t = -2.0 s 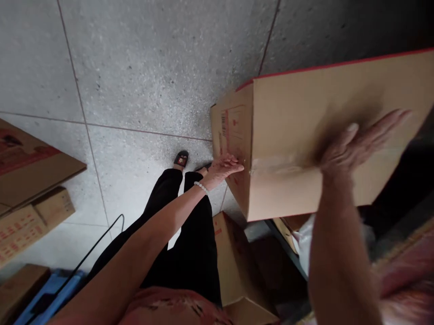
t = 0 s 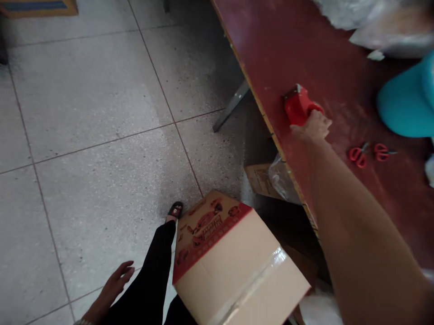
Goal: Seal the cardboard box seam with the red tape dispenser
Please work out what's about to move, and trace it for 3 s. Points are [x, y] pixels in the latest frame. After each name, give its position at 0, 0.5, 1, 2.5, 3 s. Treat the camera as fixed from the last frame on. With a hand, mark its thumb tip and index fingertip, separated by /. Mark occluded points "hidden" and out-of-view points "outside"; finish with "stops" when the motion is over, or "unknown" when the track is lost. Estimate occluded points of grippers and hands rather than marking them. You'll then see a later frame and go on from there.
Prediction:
red tape dispenser: [300, 107] [290, 132] [230, 229] outside outside
left hand: [135, 264]/[135, 264] [168, 214]/[168, 212] [233, 246]/[228, 239] outside outside
right hand: [286, 117]/[308, 108] [279, 143]/[282, 144] [216, 245]/[215, 242] outside [289, 239]/[291, 245]

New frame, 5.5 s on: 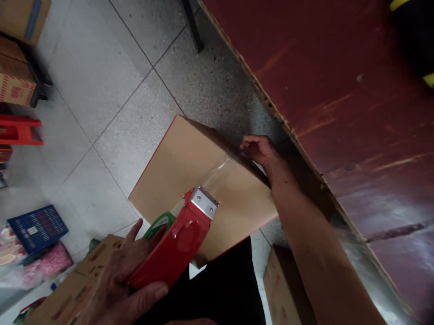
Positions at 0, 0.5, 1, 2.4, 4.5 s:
red tape dispenser: [175, 242] [175, 233] [179, 227] [142, 253] [162, 232]
left hand: [164, 280]/[164, 263] [165, 266]/[159, 262] [177, 254]/[163, 258] [130, 272]/[133, 269] [158, 240]/[161, 239]
right hand: [243, 138]/[249, 141] [234, 146]/[240, 146] [232, 148]/[241, 134] [190, 151]/[203, 127] [184, 168]/[191, 153]

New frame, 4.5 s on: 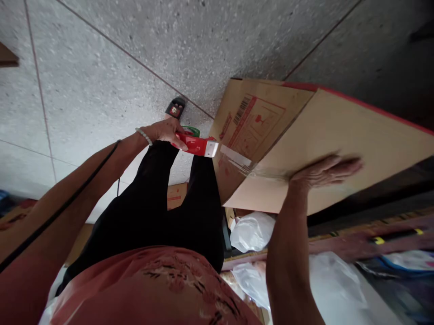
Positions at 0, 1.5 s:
red tape dispenser: [195, 144] [219, 143]
left hand: [185, 149]/[180, 145] [218, 146]/[209, 142]
right hand: [334, 159]/[357, 161] [342, 167]/[365, 165]

